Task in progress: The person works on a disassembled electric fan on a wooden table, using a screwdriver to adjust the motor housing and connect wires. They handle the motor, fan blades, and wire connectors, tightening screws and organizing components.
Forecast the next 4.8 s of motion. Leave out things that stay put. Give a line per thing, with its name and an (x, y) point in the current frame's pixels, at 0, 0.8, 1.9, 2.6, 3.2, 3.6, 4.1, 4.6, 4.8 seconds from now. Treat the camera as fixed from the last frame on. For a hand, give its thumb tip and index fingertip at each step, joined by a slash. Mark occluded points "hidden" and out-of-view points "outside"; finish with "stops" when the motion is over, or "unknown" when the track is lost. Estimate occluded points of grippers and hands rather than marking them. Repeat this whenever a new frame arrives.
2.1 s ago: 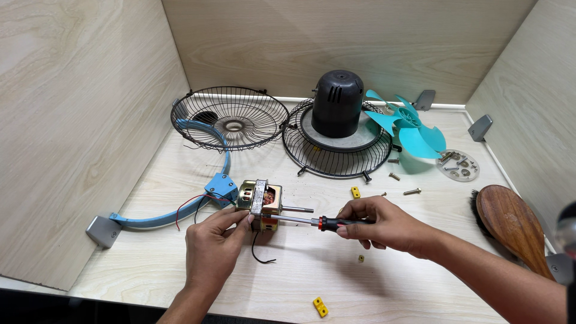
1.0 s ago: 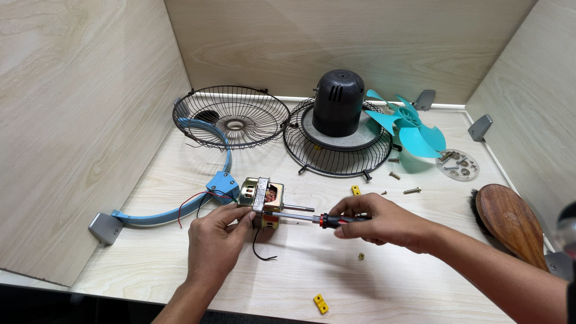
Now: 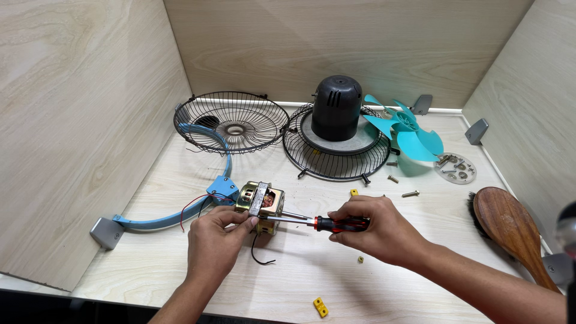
right hand: (333, 241)/(329, 220) (335, 244)/(338, 232) (334, 244)/(339, 235) (335, 236)/(338, 232) (342, 243)/(343, 228) (342, 232)/(343, 226) (339, 216)/(346, 222) (341, 238)/(344, 228) (341, 235)/(342, 229)

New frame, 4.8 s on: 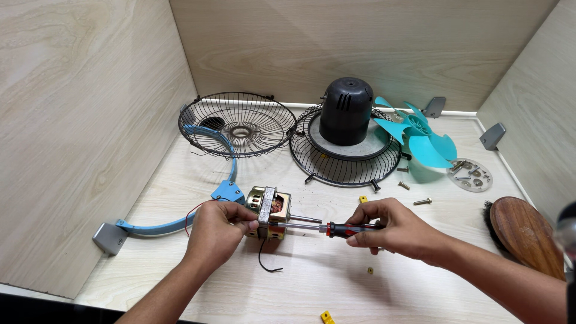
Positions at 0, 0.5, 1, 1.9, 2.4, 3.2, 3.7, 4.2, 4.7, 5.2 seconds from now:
right hand: (350, 244)/(351, 238) (350, 226)/(354, 233) (352, 246)/(355, 234) (353, 253)/(353, 236) (349, 243)/(349, 238) (349, 228)/(349, 236) (355, 236)/(358, 229) (349, 235)/(354, 235) (350, 235)/(353, 232) (352, 228)/(353, 231)

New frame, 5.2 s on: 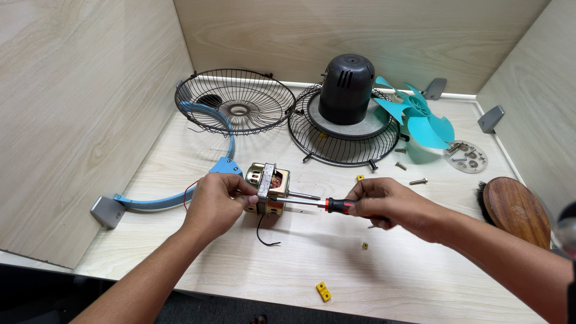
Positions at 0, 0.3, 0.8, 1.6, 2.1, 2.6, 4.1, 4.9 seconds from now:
red and black screwdriver: (335, 205) (337, 205) (340, 204) (339, 208) (366, 198) (401, 192) (422, 196) (422, 196)
left hand: (255, 200)/(254, 200) (254, 199)/(254, 198) (251, 199)/(253, 198) (254, 201)/(255, 200) (261, 200)/(248, 194) (265, 191)/(245, 177) (263, 191)/(255, 180) (281, 195)/(254, 175)
right hand: (348, 206)/(348, 210) (349, 219)/(348, 206) (348, 212)/(346, 207) (345, 206)/(345, 211) (368, 212)/(371, 205) (404, 213)/(408, 197) (363, 202)/(366, 184) (325, 200)/(323, 191)

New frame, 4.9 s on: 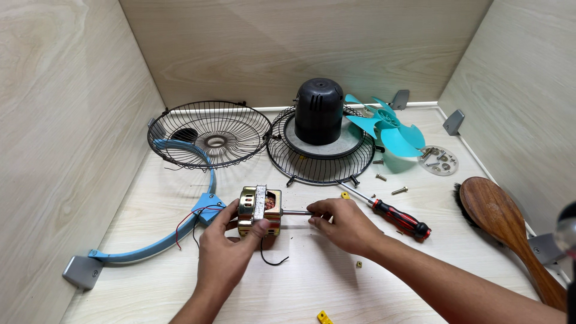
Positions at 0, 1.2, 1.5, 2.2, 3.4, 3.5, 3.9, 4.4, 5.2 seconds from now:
metal fan motor with wires: (260, 210) (278, 221) (281, 222) (280, 237) stops
long thin motor bolt: hidden hidden hidden hidden (355, 171) (344, 176) (313, 189) (302, 196) (292, 205)
left hand: (267, 222)/(237, 204) (280, 212)/(251, 211) (278, 212)/(248, 206) (351, 184)/(347, 171) (360, 181)/(345, 170) (351, 183)/(340, 177) (304, 175)/(304, 209) (295, 185)/(299, 214) (280, 186)/(285, 206)
right hand: (310, 220)/(308, 211) (322, 209)/(317, 216) (342, 200)/(338, 202) (436, 167)/(432, 160) (368, 166)/(362, 163) (357, 174)/(351, 171) (325, 191)/(318, 186) (312, 198)/(306, 191) (305, 207)/(299, 201)

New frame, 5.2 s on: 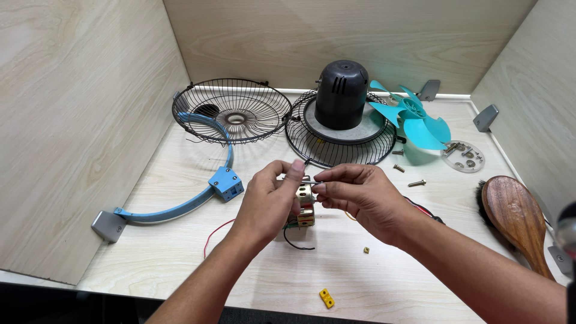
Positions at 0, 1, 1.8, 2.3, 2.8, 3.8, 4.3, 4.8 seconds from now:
long thin motor bolt: (310, 183) (298, 193) (313, 192) (300, 205) (313, 201) (321, 198) (322, 200) (328, 205)
left hand: (300, 163)/(302, 184) (291, 180)/(292, 211) (276, 179)/(283, 209) (293, 194)/(297, 229) (294, 256)/(267, 173) (294, 204)/(280, 188) (301, 245)/(284, 185) (294, 216)/(283, 204)
right hand: (323, 186)/(318, 180) (306, 200)/(302, 193) (320, 193)/(313, 187) (302, 210)/(298, 209) (321, 200)/(318, 205) (328, 198)/(324, 204) (330, 200)/(326, 201) (331, 200)/(331, 206)

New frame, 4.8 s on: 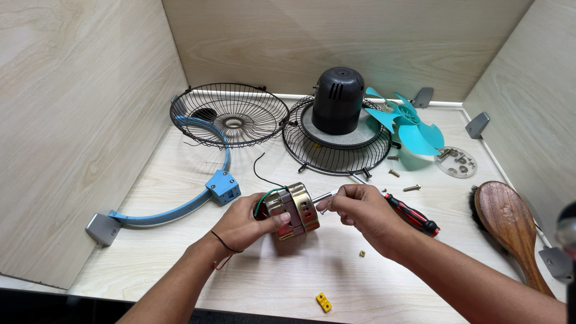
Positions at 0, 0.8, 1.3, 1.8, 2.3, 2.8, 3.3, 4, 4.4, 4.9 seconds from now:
metal fan motor with wires: (292, 211) (301, 212) (302, 209) (305, 204) stops
long thin motor bolt: (324, 209) (319, 210) (318, 214) (316, 213) (321, 212) (311, 206) (311, 211) (304, 220) stops
left hand: (290, 220)/(279, 208) (291, 242)/(275, 191) (294, 233)/(283, 191) (301, 231)/(289, 189) (293, 187)/(291, 164) (314, 217)/(310, 205) (313, 213)/(317, 219) (290, 217)/(295, 228) (293, 215)/(298, 218) (292, 221)/(293, 223)
right hand: (327, 204)/(327, 210) (327, 211)/(326, 207) (327, 214)/(319, 210) (325, 213)/(321, 206) (341, 206)/(328, 206) (321, 207)/(325, 201) (316, 216)/(318, 208) stops

